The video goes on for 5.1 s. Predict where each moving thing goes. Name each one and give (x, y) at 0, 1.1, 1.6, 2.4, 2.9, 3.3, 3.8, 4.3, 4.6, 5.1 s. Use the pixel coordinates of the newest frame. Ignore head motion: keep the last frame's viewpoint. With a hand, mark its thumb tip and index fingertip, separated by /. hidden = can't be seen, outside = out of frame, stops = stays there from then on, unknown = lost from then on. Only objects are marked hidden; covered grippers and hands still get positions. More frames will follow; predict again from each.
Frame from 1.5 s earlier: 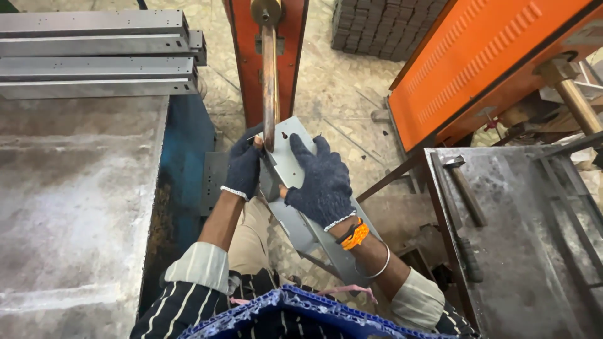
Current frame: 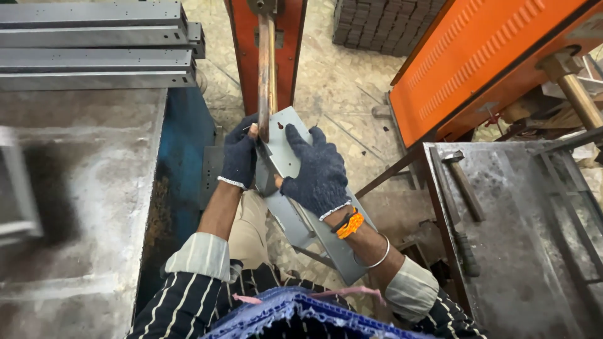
grey sheet-metal frame: (309, 207) (306, 208) (306, 209) (313, 206) (314, 200) (314, 200) (319, 198) (320, 199) (321, 197) (324, 194)
left hand: (255, 126)/(262, 118) (256, 125)/(264, 120) (258, 136)/(261, 122) (284, 148)/(261, 125) (287, 147)/(261, 126) (285, 144)/(262, 124) (281, 143)/(262, 131) (287, 141)/(263, 130) (280, 142)/(261, 133) (282, 144)/(261, 137)
right hand: (278, 181)/(289, 129) (279, 183)/(291, 129) (280, 182)/(292, 129) (283, 183)/(293, 128) (285, 179)/(299, 121) (284, 180)/(300, 121) (285, 180)/(307, 120) (287, 175)/(300, 118) (289, 176)/(301, 118) (295, 177)/(307, 123)

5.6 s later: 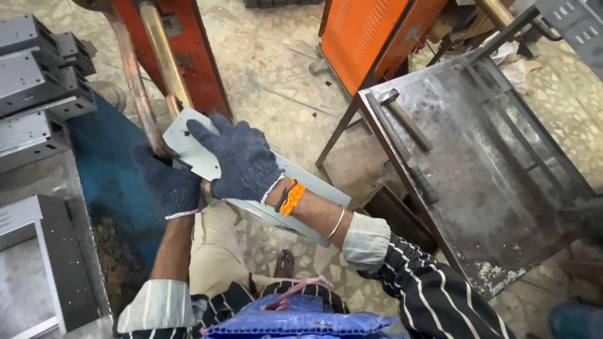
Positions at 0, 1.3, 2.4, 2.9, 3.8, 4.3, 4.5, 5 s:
grey sheet-metal frame: (256, 188) (258, 173) (242, 190) (238, 197) (231, 221) (244, 207) (251, 192) (254, 174)
left hand: (198, 149)/(163, 152) (209, 158)/(163, 154) (193, 150)/(150, 132) (189, 155)/(147, 132) (189, 169)/(147, 142) (206, 167)/(165, 139) (208, 170)/(161, 141) (211, 164)/(162, 142)
right hand: (212, 186)/(190, 120) (220, 178)/(178, 127) (189, 183)/(170, 119) (187, 180)/(166, 116) (189, 197)/(172, 131) (206, 194)/(185, 135) (208, 186)/(182, 133) (211, 177)/(177, 127)

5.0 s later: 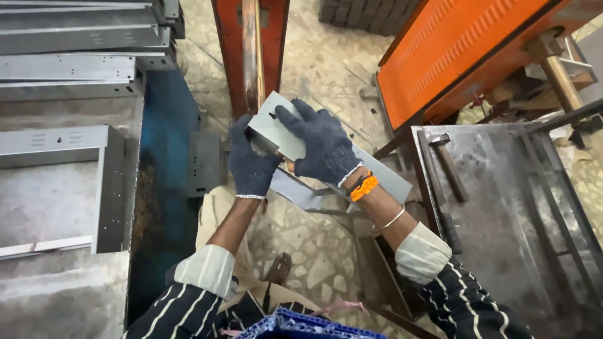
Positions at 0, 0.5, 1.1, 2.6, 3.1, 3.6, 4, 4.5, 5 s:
grey sheet-metal frame: (322, 171) (327, 164) (317, 175) (288, 207) (276, 219) (239, 199) (250, 210) (231, 211) (226, 233)
small flat metal strip: hidden hidden hidden (202, 160) (252, 163) (233, 151) (213, 139) (181, 120) (198, 175)
left hand: (283, 151)/(251, 119) (288, 150)/(251, 126) (284, 151)/(248, 120) (186, 168)/(194, 177) (243, 171)/(241, 182) (287, 177)/(285, 172) (288, 184)/(285, 169) (208, 149)/(205, 141) (180, 179)/(187, 194)
right hand: (287, 162)/(279, 111) (289, 161)/(277, 108) (279, 161)/(276, 112) (319, 221)/(338, 134) (385, 193)/(405, 141) (289, 210)/(296, 196) (275, 215)/(281, 201) (270, 206)/(286, 211) (282, 205)/(284, 203)

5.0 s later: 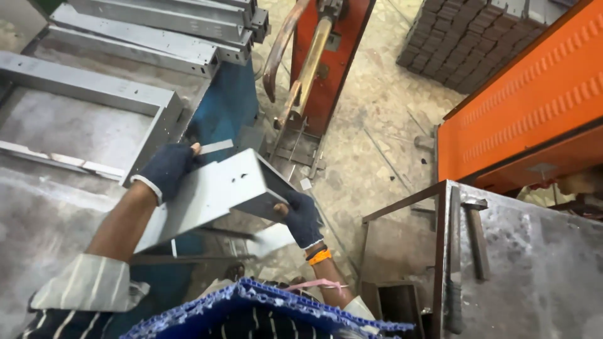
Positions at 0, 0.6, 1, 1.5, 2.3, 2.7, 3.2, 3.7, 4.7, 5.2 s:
grey sheet-metal frame: (217, 207) (196, 205) (210, 170) (222, 152) (211, 150) (214, 157) (217, 154) stops
small flat metal strip: (215, 147) (212, 134) (219, 101) (228, 82) (235, 139) (301, 115) (294, 109) hidden hidden hidden
left hand: (197, 144)/(199, 161) (195, 134)/(200, 142) (201, 101)/(204, 120) (211, 84)/(208, 100) (221, 137)/(224, 135) (249, 110)/(248, 86) (250, 108)/(250, 87) (252, 111)/(251, 89) (253, 107)/(250, 89) (252, 106)/(252, 92)
right hand: (277, 203)/(281, 202) (269, 182)/(279, 159) (244, 162)/(294, 115) (256, 141)/(290, 100) (228, 147)/(239, 135) (310, 126)/(309, 120) (300, 117)/(296, 105) (296, 111)/(291, 96) (255, 133)/(285, 93) (261, 124)/(289, 100)

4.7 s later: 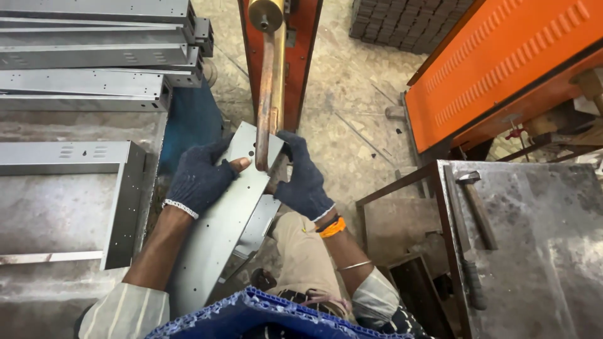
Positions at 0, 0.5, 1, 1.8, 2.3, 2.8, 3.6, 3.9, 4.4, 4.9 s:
grey sheet-metal frame: (226, 221) (225, 224) (227, 225) (224, 225) (221, 228) (220, 226) (227, 213) (225, 214) (192, 201) (180, 200)
left hand: (247, 161)/(235, 138) (245, 160)/(239, 141) (244, 165)/(237, 143) (244, 170)/(236, 148) (244, 170)/(233, 153) (246, 169)/(233, 149) (246, 148)/(242, 137) (247, 150)/(244, 137) (241, 147)/(229, 125) (237, 148)/(224, 143)
right hand: (255, 186)/(277, 135) (256, 172)/(281, 139) (258, 176)/(280, 141) (278, 153)/(276, 144) (280, 152)/(277, 143) (259, 178)/(281, 144) (271, 168)/(286, 135) (274, 170)/(290, 137) (265, 194)/(283, 149) (265, 203)/(279, 160)

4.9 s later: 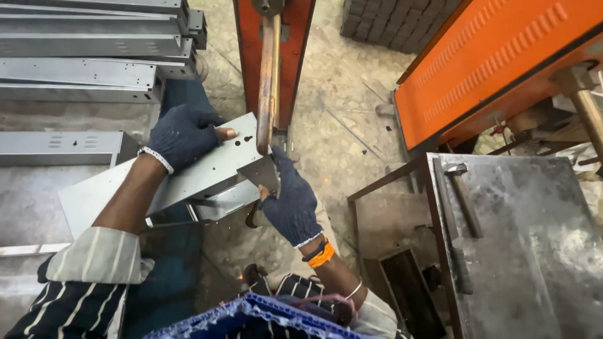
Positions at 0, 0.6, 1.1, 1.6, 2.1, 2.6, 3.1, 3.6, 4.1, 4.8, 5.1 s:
grey sheet-metal frame: (179, 184) (189, 198) (215, 249) (282, 302) (347, 272) outside outside outside outside outside outside
small flat metal strip: hidden (285, 178) (308, 184) (348, 230) (390, 213) (454, 218) (505, 244) (547, 246) (552, 240) (551, 236) (483, 213)
left hand: (236, 133)/(222, 129) (235, 131)/(217, 144) (242, 165)/(237, 180) (339, 234)/(333, 230) (389, 223)/(378, 222) (462, 214)/(471, 201) (513, 249)/(506, 247) (555, 254)/(541, 252) (559, 248)/(545, 250) (559, 239)/(543, 246) (496, 220)/(475, 220)
right hand: (263, 187)/(277, 144) (273, 178)/(281, 148) (313, 198)/(313, 186) (365, 239)/(359, 233) (374, 300)/(387, 299) (529, 286)/(554, 307) outside outside outside outside (503, 180)/(516, 164)

